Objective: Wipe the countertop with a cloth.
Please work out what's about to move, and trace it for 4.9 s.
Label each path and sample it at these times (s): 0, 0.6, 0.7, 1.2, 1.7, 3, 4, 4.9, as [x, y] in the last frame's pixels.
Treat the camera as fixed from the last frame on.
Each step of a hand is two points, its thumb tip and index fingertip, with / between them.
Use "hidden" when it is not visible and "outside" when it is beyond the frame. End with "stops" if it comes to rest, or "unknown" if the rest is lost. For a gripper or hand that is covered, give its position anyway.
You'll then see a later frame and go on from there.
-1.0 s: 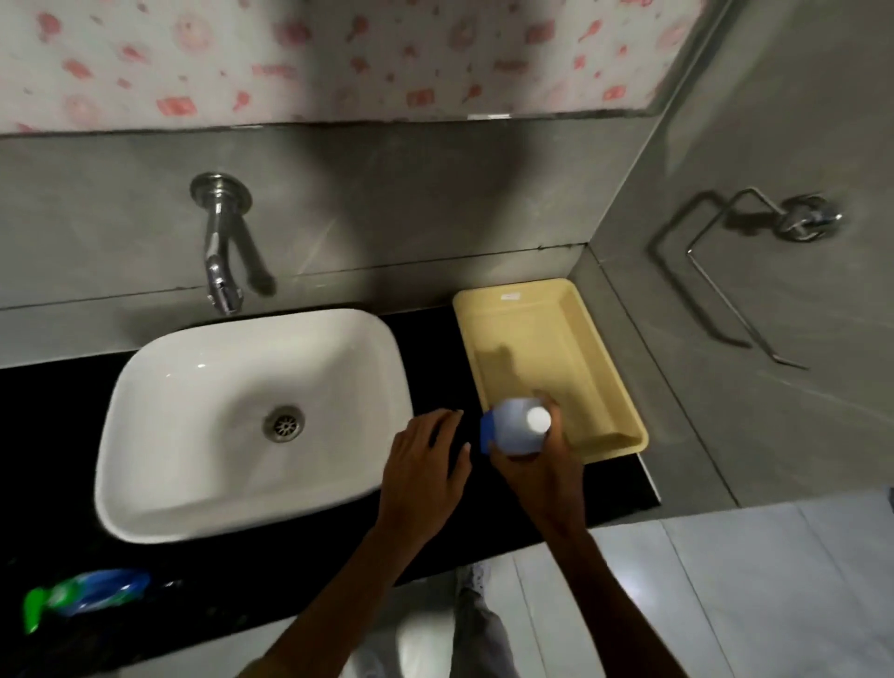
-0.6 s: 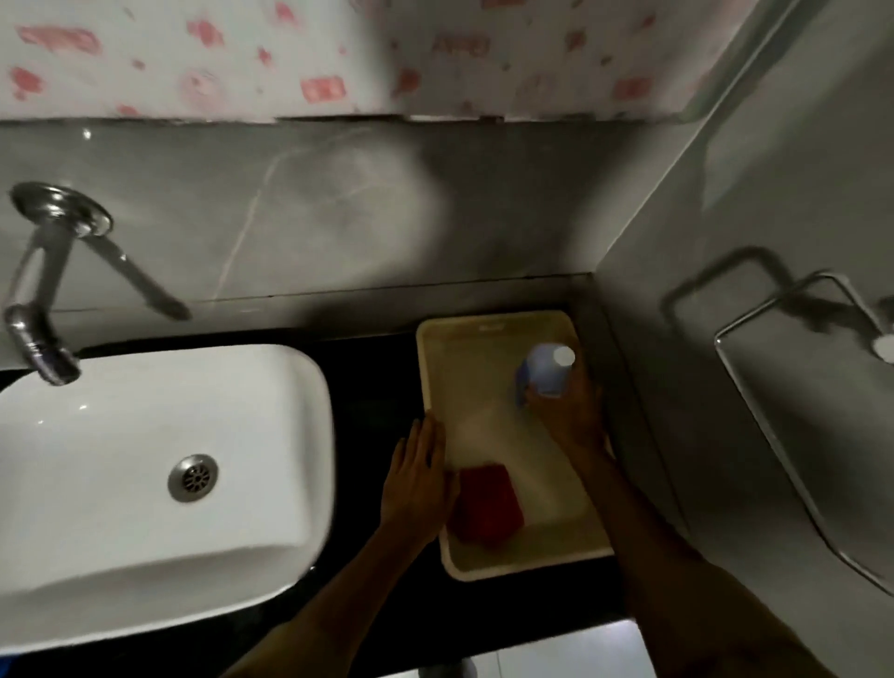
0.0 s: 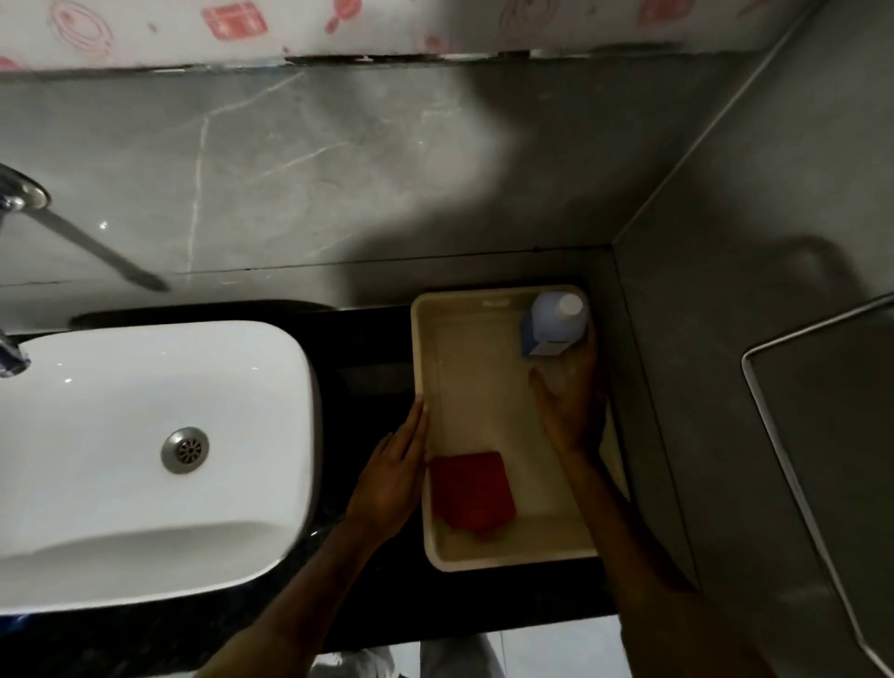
red cloth: [471, 491] [465, 479] [463, 480] [405, 535] [312, 587] [242, 610] [161, 642] [359, 631]
left hand: [425, 451]/[423, 407] [427, 463]/[420, 416] [422, 479]/[411, 431] [299, 649]/[308, 587] outside/[190, 647] outside outside/[142, 673] outside/[309, 618]
right hand: [532, 362]/[581, 331] [440, 490]/[466, 461] [448, 492]/[469, 462] [408, 530]/[432, 498] [307, 597]/[339, 557] [250, 623]/[277, 585] [186, 652]/[192, 603] [372, 650]/[379, 596]

